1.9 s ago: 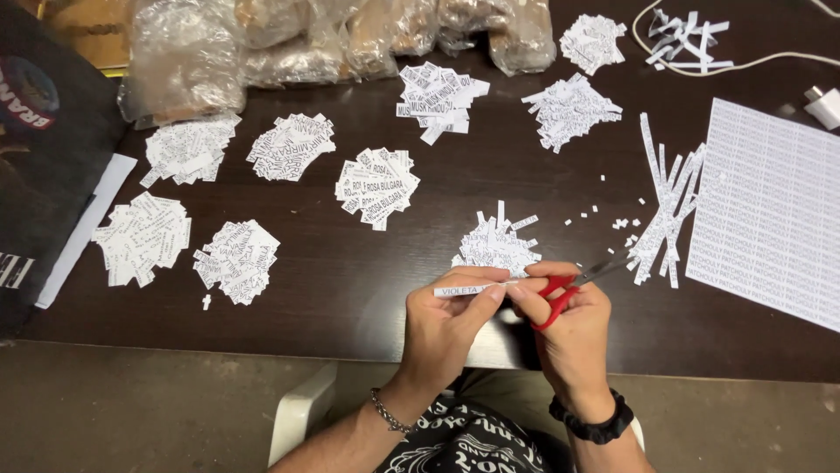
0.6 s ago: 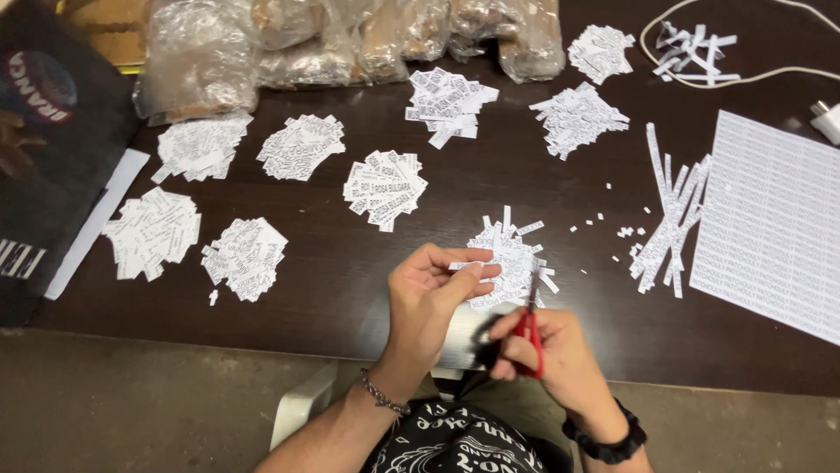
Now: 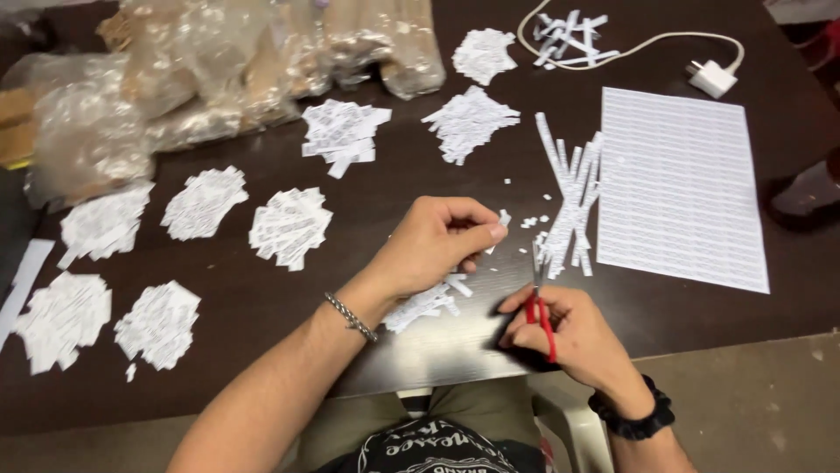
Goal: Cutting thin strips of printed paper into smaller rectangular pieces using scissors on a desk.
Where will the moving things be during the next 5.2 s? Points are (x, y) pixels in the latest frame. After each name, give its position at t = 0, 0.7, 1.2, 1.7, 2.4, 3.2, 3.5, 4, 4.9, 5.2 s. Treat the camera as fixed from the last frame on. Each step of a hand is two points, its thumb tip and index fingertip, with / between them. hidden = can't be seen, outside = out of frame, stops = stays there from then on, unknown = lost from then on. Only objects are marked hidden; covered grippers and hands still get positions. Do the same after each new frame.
red-handled scissors: (537, 301) (555, 277) (613, 286) (694, 277) (700, 277) (507, 311) (485, 298) (436, 285) (524, 288) (535, 284)
printed VIOLETA paper strip: (500, 226) (545, 222) hidden hidden hidden hidden hidden hidden hidden hidden
printed VIOLETA paper strip: hidden hidden hidden hidden (569, 144) (424, 301) (343, 321) (302, 319) (461, 246) (459, 241)
left hand: (503, 230)/(502, 237) (539, 234)/(545, 240) (447, 265)/(441, 257) (549, 148)/(562, 127) (549, 102)/(546, 101) (397, 300)/(394, 309) (261, 341)/(252, 345) (371, 327)/(392, 308) (494, 245)/(510, 253) (501, 240)/(516, 255)
right hand: (508, 334)/(501, 314) (526, 312)/(525, 299) (591, 310)/(573, 301) (696, 297)/(629, 284) (700, 297)/(632, 288) (470, 302)/(465, 293) (437, 318)/(441, 293) (385, 312)/(394, 295) (486, 316)/(493, 327) (498, 300)/(498, 308)

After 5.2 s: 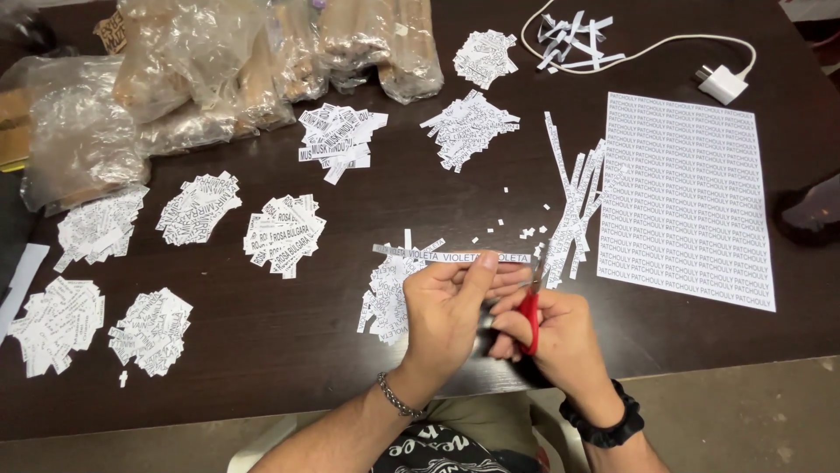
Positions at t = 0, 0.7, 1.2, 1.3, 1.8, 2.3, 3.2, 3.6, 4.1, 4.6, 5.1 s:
red-handled scissors: (533, 300) (527, 308) (432, 335) (429, 335) (467, 301) (411, 349) (464, 303) (472, 304) (417, 348) (451, 332) (488, 300)
printed VIOLETA paper strip: (454, 256) (402, 265) (367, 298) (360, 301) (339, 320) (319, 307) (348, 327) (318, 312) (347, 319) (341, 324) (351, 316)
left hand: (497, 257)/(513, 272) (423, 264)/(432, 267) (393, 296)/(406, 309) (389, 298)/(404, 304) (381, 323)/(394, 311) (341, 299)/(361, 286) (377, 321)/(390, 309) (340, 305)/(357, 299) (367, 312)/(383, 306) (370, 318)/(388, 311) (355, 318)/(369, 311)
right hand: (495, 314)/(494, 323) (489, 320)/(478, 310) (400, 367)/(399, 358) (396, 364)/(396, 366) (412, 313)/(425, 292) (377, 395)/(379, 363) (406, 312)/(423, 291) (430, 315)/(431, 307) (384, 378)/(390, 366) (409, 340)/(402, 338) (434, 307)/(444, 295)

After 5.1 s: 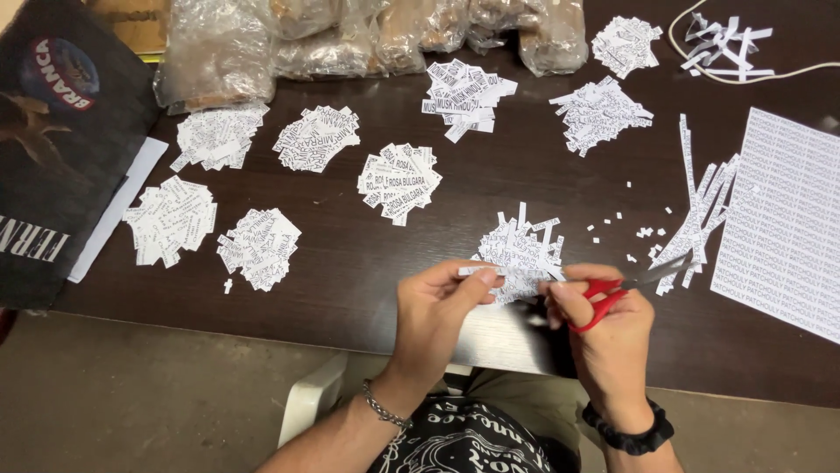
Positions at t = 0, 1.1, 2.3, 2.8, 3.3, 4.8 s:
red-handled scissors: (619, 288) (558, 313) (669, 295) (693, 304) (656, 319) (823, 320)
printed VIOLETA paper strip: (483, 272) (491, 275) (684, 246) (626, 247) (655, 251) hidden
left hand: (491, 275)/(500, 272) (503, 276)/(499, 281) (676, 247)/(668, 259) (620, 246)/(598, 249) (654, 254)/(642, 259) (611, 217)/(604, 209)
right hand: (558, 283)/(565, 274) (519, 330)/(510, 313) (635, 323)/(631, 307) (659, 330)/(649, 307) (617, 339)/(616, 319) (797, 325)/(735, 312)

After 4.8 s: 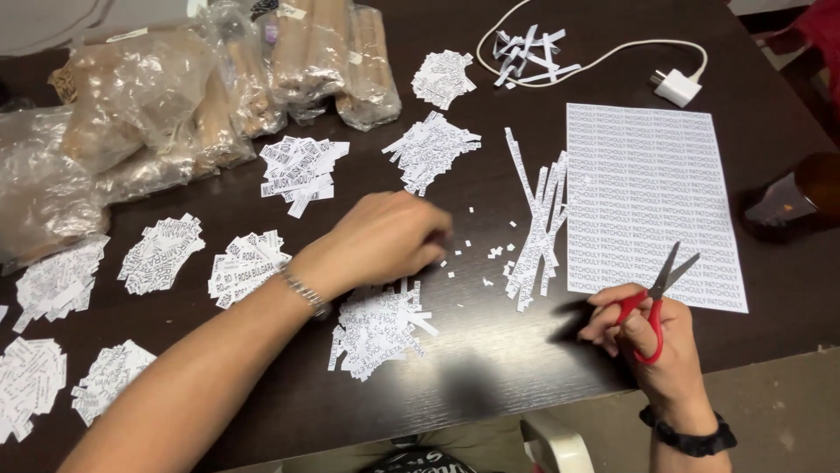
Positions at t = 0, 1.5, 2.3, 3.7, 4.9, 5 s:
red-handled scissors: (654, 297) (518, 296) (473, 306) (477, 311) (483, 313) (491, 307)
printed VIOLETA paper strip: hidden (423, 325) (367, 353) (394, 346) (365, 389) (389, 357)
left hand: (441, 255)/(439, 247) (393, 353)/(406, 334) (385, 306)/(390, 297) (397, 340)/(399, 333) (388, 357)/(405, 342) (382, 395)/(400, 361)
right hand: (628, 312)/(591, 306) (462, 305)/(483, 295) (413, 319)/(438, 293) (426, 331)/(433, 318) (416, 331)/(438, 311) (424, 321)/(446, 303)

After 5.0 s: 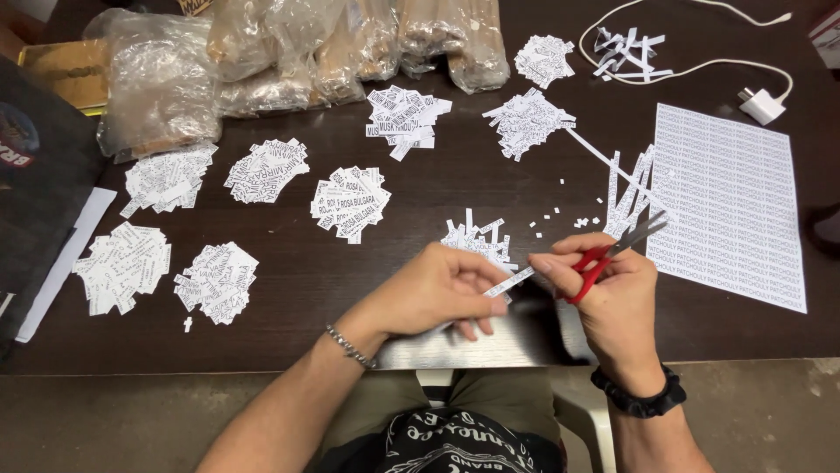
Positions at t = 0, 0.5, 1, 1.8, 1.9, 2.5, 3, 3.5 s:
red-handled scissors: (605, 256) (641, 252) (671, 292) (489, 328) (487, 327) (485, 312) (536, 285) (535, 290)
printed VIOLETA paper strip: (499, 289) (490, 255) (486, 288) (442, 281) (438, 285) (408, 283) (399, 308) (382, 300)
left hand: (498, 316)/(508, 295) (501, 428)/(527, 368) (527, 308)/(536, 311) (465, 281)/(477, 289) (465, 285)/(477, 289) (458, 277)/(474, 289) (459, 299)/(471, 295) (428, 288)/(436, 283)
right hand: (536, 262)/(556, 250) (560, 247)/(576, 242) (584, 276)/(604, 269) (452, 358)/(454, 344) (450, 349)/(453, 341) (452, 335)/(449, 342) (477, 293)/(480, 287) (490, 299)/(481, 297)

